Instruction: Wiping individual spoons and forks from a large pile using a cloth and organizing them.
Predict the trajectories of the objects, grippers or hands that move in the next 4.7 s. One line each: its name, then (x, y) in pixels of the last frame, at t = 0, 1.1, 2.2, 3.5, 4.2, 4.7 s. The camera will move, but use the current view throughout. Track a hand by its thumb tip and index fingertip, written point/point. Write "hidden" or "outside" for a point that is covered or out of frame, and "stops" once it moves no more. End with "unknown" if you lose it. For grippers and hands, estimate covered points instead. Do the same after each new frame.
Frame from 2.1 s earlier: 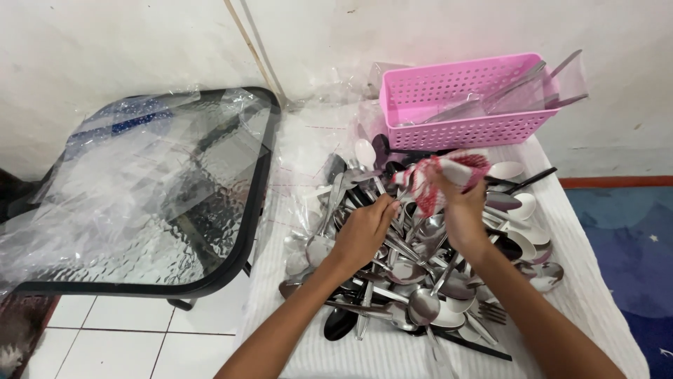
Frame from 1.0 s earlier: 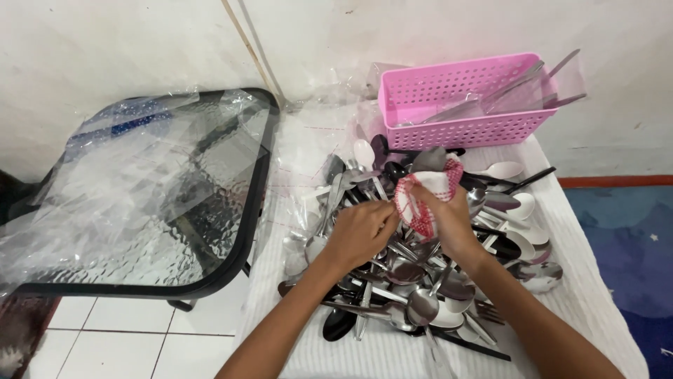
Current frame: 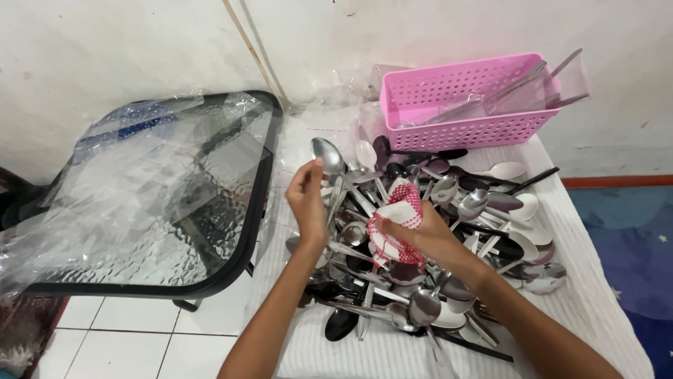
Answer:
red and white checked cloth: (396, 224) (406, 185) (412, 190) (398, 188) (430, 171) (435, 169)
steel spoon: (350, 184) (386, 193) (390, 190) (385, 201) (400, 205) (401, 203)
left hand: (321, 161)/(325, 162) (387, 198)/(392, 212) (384, 201)/(394, 214) (387, 204)/(387, 207) (397, 208)/(394, 209) (401, 209)/(398, 208)
right hand: (376, 224)/(380, 222) (409, 188)/(417, 157) (409, 203)/(407, 180) (394, 192)/(396, 178) (428, 175)/(437, 162) (429, 170)/(439, 159)

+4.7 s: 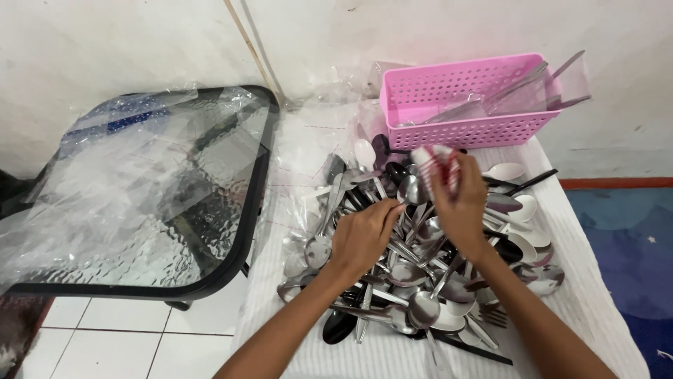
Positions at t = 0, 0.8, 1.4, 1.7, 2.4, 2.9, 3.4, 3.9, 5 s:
red and white checked cloth: (437, 168) (442, 170) (427, 175) (410, 186) (402, 198) (408, 205) (424, 196) (416, 197) (407, 206)
steel spoon: (403, 202) (373, 178) (382, 191) (389, 195) (381, 189) (381, 190) (400, 197) (387, 191) (401, 184)
left hand: (402, 208)/(399, 207) (369, 181)/(376, 200) (379, 188)/(382, 210) (390, 195)/(387, 218) (384, 201)/(390, 212) (379, 192)/(382, 198) (401, 202)/(399, 203) (394, 193)/(387, 197) (392, 209)/(402, 196)
right hand: (431, 169)/(441, 158) (431, 166)/(446, 151) (429, 174)/(432, 157) (415, 187)/(411, 171) (405, 210)/(394, 185) (401, 198)/(403, 180) (412, 181)/(426, 168) (434, 173)/(409, 180) (398, 190)/(397, 175)

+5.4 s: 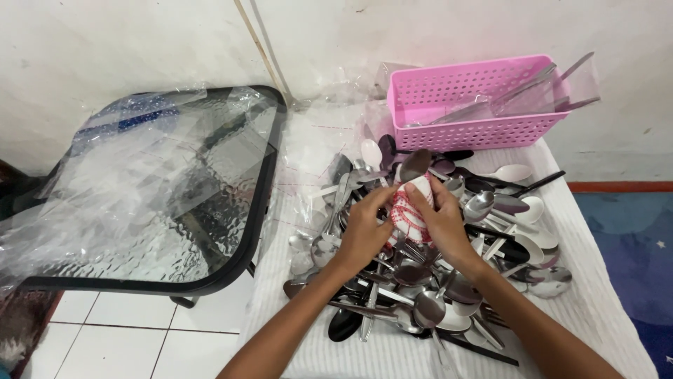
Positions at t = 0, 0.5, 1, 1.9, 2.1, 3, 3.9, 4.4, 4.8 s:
red and white checked cloth: (410, 210) (417, 214) (411, 223) (426, 203) (430, 175) (417, 177) (453, 171) (439, 178) (433, 180)
steel spoon: (401, 184) (412, 183) (400, 199) (331, 165) (388, 177) (409, 193) (406, 191) stops
left hand: (401, 214)/(402, 191) (396, 195)/(406, 193) (384, 183)/(381, 190) (332, 164)/(357, 187) (388, 194)/(396, 225) (402, 210)/(399, 235) (399, 208)/(380, 218) (376, 188)/(378, 191) (379, 191)/(386, 193)
right hand: (404, 189)/(404, 176) (410, 188)/(406, 188) (390, 205)/(394, 215) (410, 184)/(407, 186) (462, 153)/(442, 155) (468, 164)/(430, 165) (436, 183)/(450, 168) (440, 181)/(435, 167) (440, 189)/(433, 171)

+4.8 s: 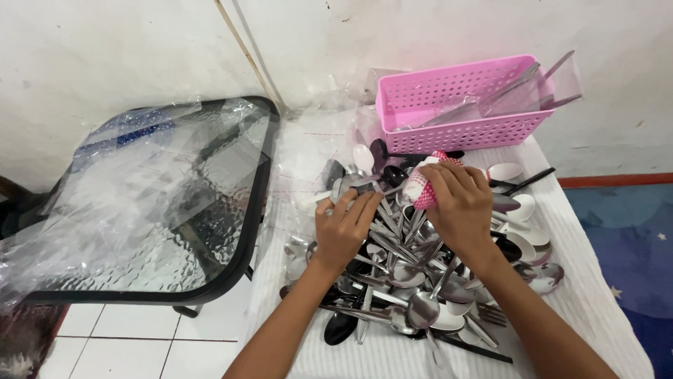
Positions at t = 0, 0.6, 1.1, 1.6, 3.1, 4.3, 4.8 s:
red and white checked cloth: (425, 181) (420, 188) (423, 187) (436, 178) (476, 162) (423, 194) (417, 195)
steel spoon: (395, 189) (421, 156) (441, 148) (449, 149) (426, 170) (353, 187) (347, 182)
left hand: (371, 194)/(378, 196) (389, 198)/(370, 188) (397, 203)/(398, 218) (403, 210)/(400, 215) (373, 190)/(374, 201) (331, 172)/(347, 174) (350, 177)/(359, 179)
right hand: (432, 190)/(424, 172) (392, 204)/(409, 187) (408, 186)/(418, 177) (422, 178)/(436, 170) (467, 144)/(477, 146) (391, 184)/(409, 185) (393, 186)/(424, 169)

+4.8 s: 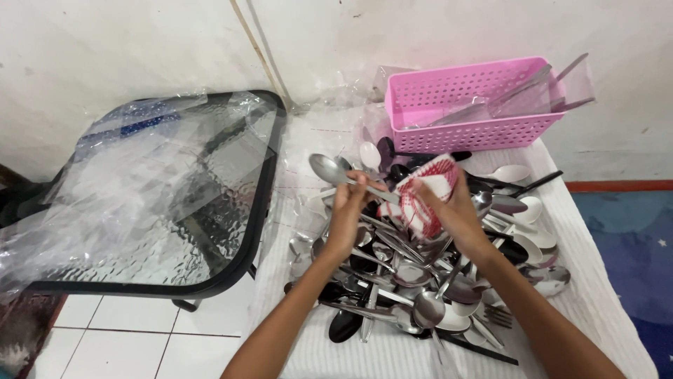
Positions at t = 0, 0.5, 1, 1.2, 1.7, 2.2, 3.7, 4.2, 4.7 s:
red and white checked cloth: (425, 196) (418, 192) (414, 204) (429, 187) (452, 173) (430, 198) (408, 189) (437, 176) (411, 179)
steel spoon: (353, 180) (385, 189) (393, 198) (395, 194) (407, 186) (402, 198) (385, 198) (392, 186) (406, 200)
left hand: (357, 176)/(366, 177) (387, 196)/(396, 210) (392, 205)/(397, 218) (392, 203)/(399, 217) (397, 205)/(404, 205) (396, 202)/(396, 202) (391, 200)/(393, 205) (383, 194)/(395, 208) (396, 202)/(402, 218)
right hand: (401, 186)/(432, 169) (403, 201)/(418, 173) (404, 202)/(405, 187) (419, 185)/(423, 172) (444, 167)/(453, 151) (431, 178)/(438, 164) (398, 207)/(385, 182) (435, 173)/(481, 132) (434, 174)/(430, 163)

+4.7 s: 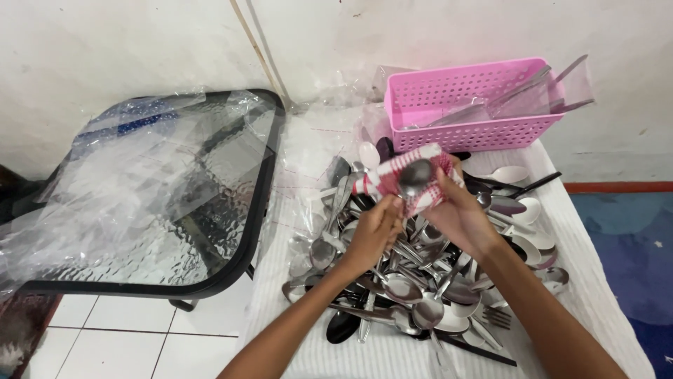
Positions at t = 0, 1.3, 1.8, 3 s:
red and white checked cloth: (410, 179) (431, 187) (440, 180) (458, 174)
steel spoon: (405, 200) (414, 201) (426, 188) (408, 182)
left hand: (394, 202)/(401, 218) (415, 226)/(412, 238) (407, 214)/(406, 230) (380, 190)/(377, 189)
right hand: (433, 174)/(429, 163) (428, 190)/(443, 180) (430, 176)/(438, 174) (449, 183)/(454, 165)

